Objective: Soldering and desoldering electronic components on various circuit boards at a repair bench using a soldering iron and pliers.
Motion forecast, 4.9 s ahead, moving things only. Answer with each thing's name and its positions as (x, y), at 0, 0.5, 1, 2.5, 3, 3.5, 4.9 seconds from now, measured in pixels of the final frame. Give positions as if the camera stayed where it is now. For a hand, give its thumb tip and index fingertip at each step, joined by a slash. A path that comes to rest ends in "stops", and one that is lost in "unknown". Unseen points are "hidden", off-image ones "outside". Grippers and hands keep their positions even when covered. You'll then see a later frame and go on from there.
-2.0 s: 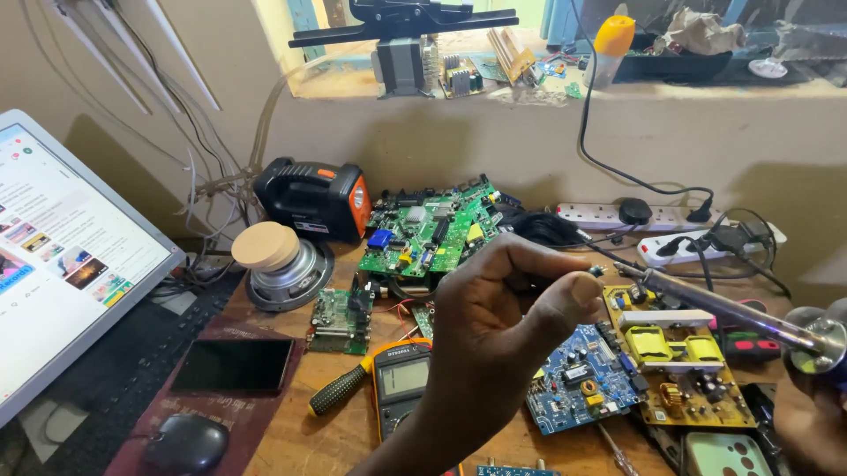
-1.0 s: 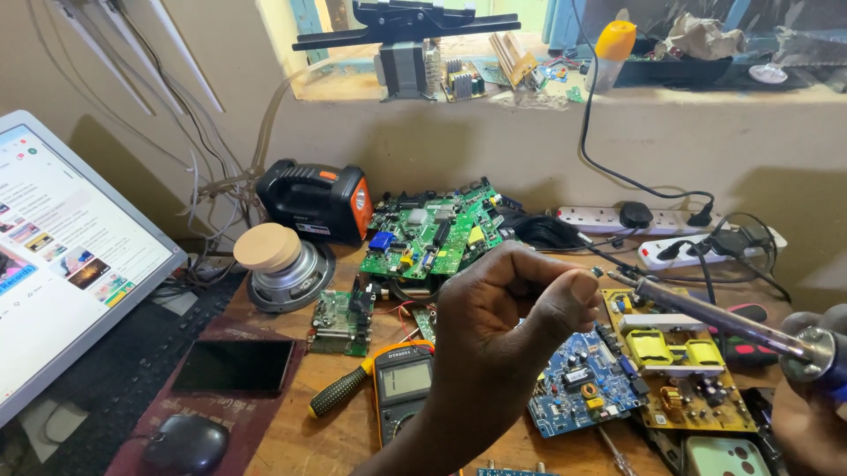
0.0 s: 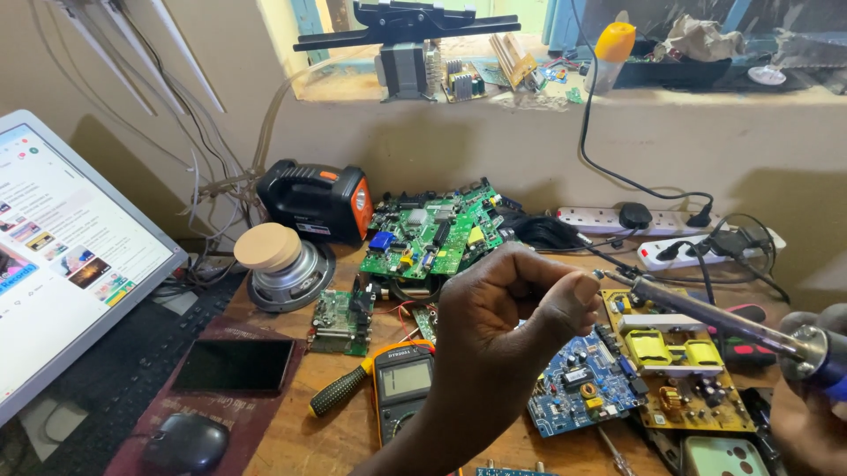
soldering iron with blue handle: (802, 350) (802, 348) (801, 349) (795, 358) outside outside outside
tiny electronic component: (598, 275) (597, 278) (593, 279) (594, 284) (592, 280) (684, 380) (653, 367)
black needle-nose pliers: hidden hidden hidden hidden (669, 453) (669, 453) (674, 473)
left hand: (588, 284)/(581, 298) (590, 289)/(581, 296) (592, 293)/(579, 288) (594, 301)/(578, 289) (592, 293)/(578, 284) (681, 398)/(669, 388) (651, 380)/(638, 370)
right hand: (825, 378)/(826, 328) (830, 373)/(805, 333) outside/(807, 334) (836, 367)/(818, 330) unknown

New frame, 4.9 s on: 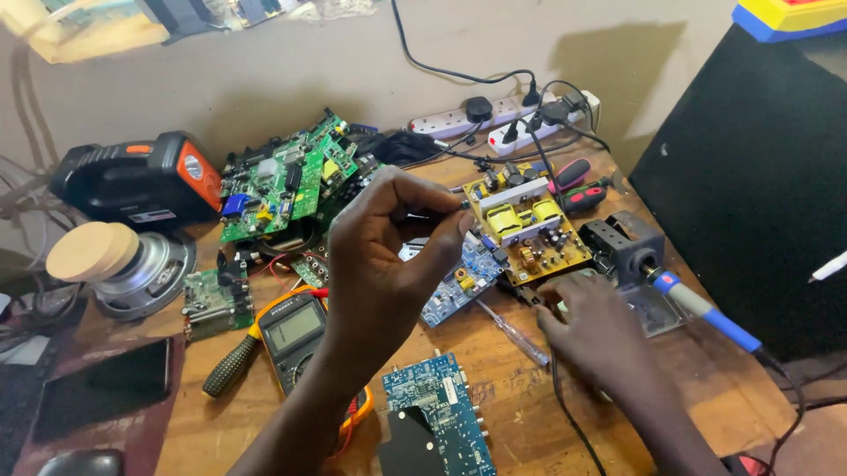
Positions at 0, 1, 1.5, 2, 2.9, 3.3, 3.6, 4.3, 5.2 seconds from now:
tiny electronic component: (466, 206) (438, 198) (428, 197) (446, 197) (441, 199) (432, 202) (430, 198) (441, 182) (329, 112)
black needle-nose pliers: (540, 301) (541, 300) (562, 309) (583, 303) (545, 319) (529, 330) (526, 332) (552, 274) (339, 172)
left hand: (467, 218)/(456, 214) (438, 209)/(426, 205) (429, 209)/(418, 205) (438, 211)/(450, 196) (433, 213)/(442, 200) (425, 217)/(438, 200) (423, 215)/(435, 199) (433, 197)/(444, 188) (321, 128)/(322, 111)
right hand: (536, 312)/(540, 295) (555, 311)/(563, 314) (588, 316)/(592, 324) (605, 307)/(608, 313) (557, 335)/(556, 288) (523, 339)/(544, 316) (520, 334)/(533, 308) (585, 221)/(558, 234) (347, 189)/(340, 208)

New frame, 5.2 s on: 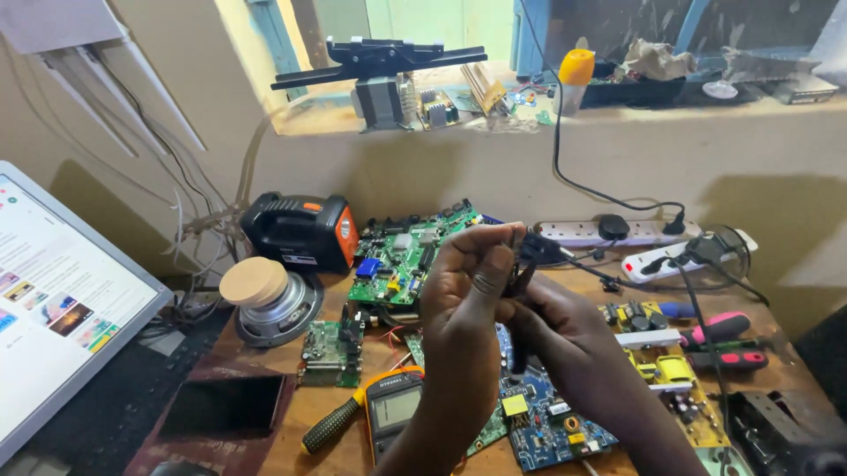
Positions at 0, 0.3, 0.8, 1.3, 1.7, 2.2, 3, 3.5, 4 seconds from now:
tiny electronic component: (513, 239) (538, 236) (553, 260) (557, 265) (549, 263) (543, 254) (543, 257) (535, 255) (551, 263)
black needle-nose pliers: (519, 301) (570, 288) (580, 288) (590, 293) (585, 293) (580, 298) (576, 298) (570, 299) (574, 306)
left hand: (504, 252)/(505, 236) (533, 247)/(534, 229) (548, 277)/(544, 251) (545, 281)/(549, 260) (541, 279)/(542, 259) (533, 273)/(534, 256) (538, 274)/(536, 257) (529, 276)/(529, 253) (542, 279)/(543, 261)
right hand: (505, 306)/(485, 315) (547, 302)/(535, 291) (559, 299)/(570, 296) (568, 299)/(586, 285) (566, 304)/(580, 285) (557, 304)/(578, 301) (561, 317)/(574, 299) (543, 309)/(567, 306) (546, 297)/(565, 313)

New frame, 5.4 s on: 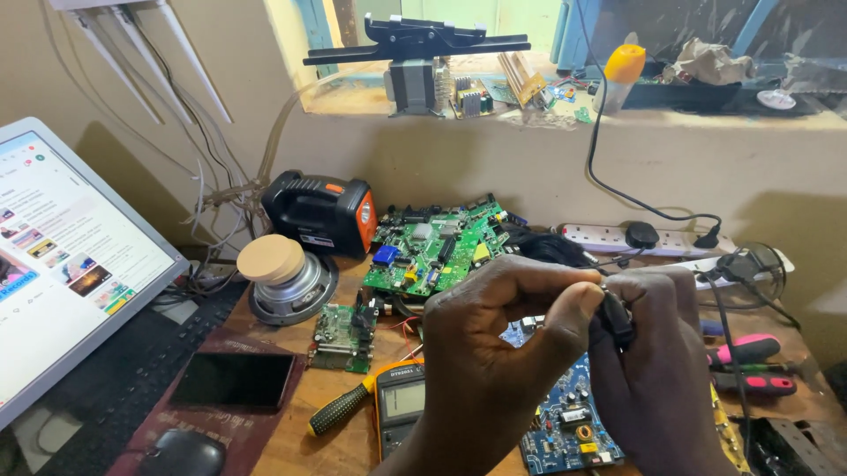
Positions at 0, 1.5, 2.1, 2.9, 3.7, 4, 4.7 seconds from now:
tiny electronic component: (602, 283) (624, 302) (623, 301) (628, 302) (617, 294) (618, 300) (624, 308)
black needle-nose pliers: (617, 319) (637, 327) (637, 326) (633, 330) (628, 324) (629, 325) (631, 333)
left hand: (585, 292)/(591, 286) (616, 314)/(612, 289) (612, 314)/(610, 292) (614, 314)/(616, 293) (601, 300)/(605, 284) (600, 305)/(605, 294) (606, 309)/(609, 303)
right hand: (592, 309)/(612, 300) (611, 318)/(632, 287) (609, 316)/(633, 290) (606, 318)/(622, 302) (595, 317)/(618, 283) (601, 321)/(625, 285) (602, 319)/(620, 301)

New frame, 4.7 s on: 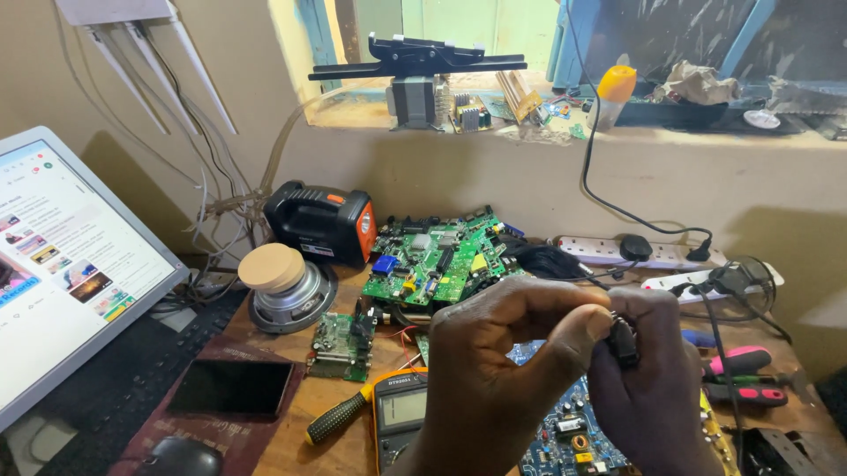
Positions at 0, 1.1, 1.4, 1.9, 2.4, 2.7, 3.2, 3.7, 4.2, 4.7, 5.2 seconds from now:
left hand: (596, 316)/(599, 311) (598, 320)/(600, 311) (604, 326)/(609, 313) (603, 324)/(603, 303) (603, 325)/(595, 301) (601, 328)/(596, 305) (599, 321)/(599, 308) (605, 332)/(605, 318) stops
right hand: (595, 329)/(613, 311) (593, 329)/(619, 312) (595, 325)/(616, 323) (603, 318)/(621, 289) (600, 329)/(623, 295) (607, 325)/(630, 298) (608, 335)/(634, 301) (591, 338)/(627, 310) (602, 335)/(612, 312) (596, 335)/(620, 295) (593, 341)/(620, 302)

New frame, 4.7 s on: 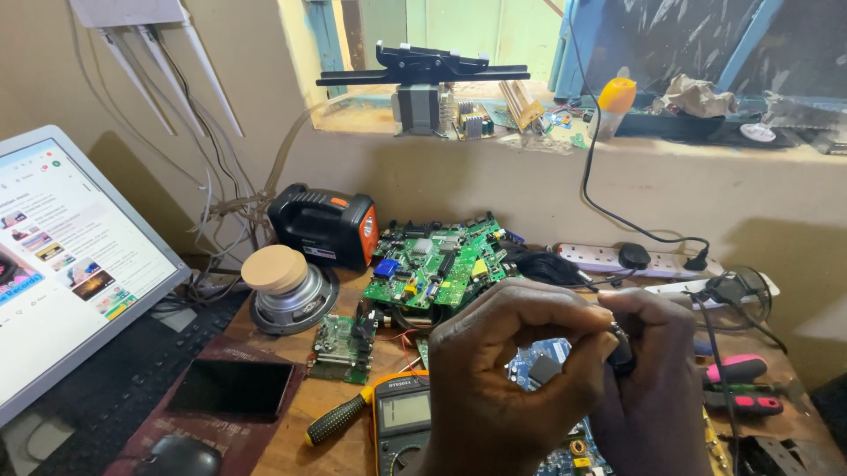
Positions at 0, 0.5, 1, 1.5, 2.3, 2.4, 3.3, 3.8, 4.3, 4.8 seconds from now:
tiny electronic component: (613, 328) (614, 325) (616, 326) (611, 320) hidden hidden (567, 267) (570, 273) (567, 269) (582, 273)
black needle-nose pliers: (621, 353) (621, 352) (620, 354) (608, 352) (528, 380) (520, 376) (578, 337) (585, 346) (596, 352) (607, 369)
left hand: (603, 335)/(599, 322) (604, 337)/(600, 325) (607, 333)/(603, 325) (599, 330)/(604, 316) (518, 259)/(512, 255) (495, 253)/(490, 247) (558, 283)/(564, 249) (566, 292)/(566, 263) (548, 284)/(557, 280) (559, 293)/(575, 292)
right hand: (596, 341)/(620, 302) (593, 347)/(619, 309) (593, 344)/(622, 313) (583, 337)/(588, 327) (505, 400)/(489, 314) (502, 416)/(473, 362) (556, 361)/(528, 363) (566, 372)/(549, 398) (580, 377)/(527, 367) (600, 400)/(531, 392)

